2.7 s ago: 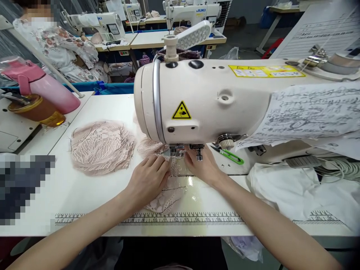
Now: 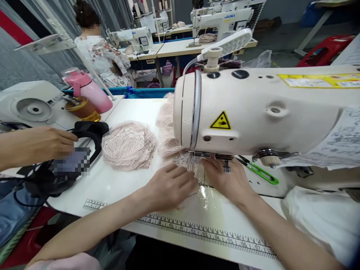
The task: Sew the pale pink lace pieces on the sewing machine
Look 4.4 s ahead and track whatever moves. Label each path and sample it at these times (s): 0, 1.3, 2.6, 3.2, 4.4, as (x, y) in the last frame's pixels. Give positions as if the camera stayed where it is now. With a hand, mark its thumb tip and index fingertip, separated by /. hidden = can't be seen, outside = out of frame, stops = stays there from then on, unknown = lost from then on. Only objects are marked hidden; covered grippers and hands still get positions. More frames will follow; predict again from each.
pale pink lace piece: (184, 178) (181, 189) (180, 181) stops
green thread snips: (259, 171) (259, 171) (243, 161) (226, 166) (200, 160)
left hand: (189, 185)/(196, 181) (191, 175)/(195, 163) (192, 154)/(192, 153) (190, 154)/(191, 154) (189, 153)/(191, 153)
right hand: (210, 164)/(199, 160) (205, 167)/(196, 166) (262, 177)/(246, 163) (239, 175)/(226, 161) (200, 162)/(197, 162)

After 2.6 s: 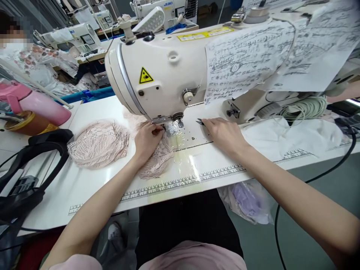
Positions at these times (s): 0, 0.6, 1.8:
green thread snips: (202, 122) (190, 129) (170, 133)
right hand: (215, 127)/(205, 122) (198, 130)/(188, 124) (170, 133)/(169, 136)

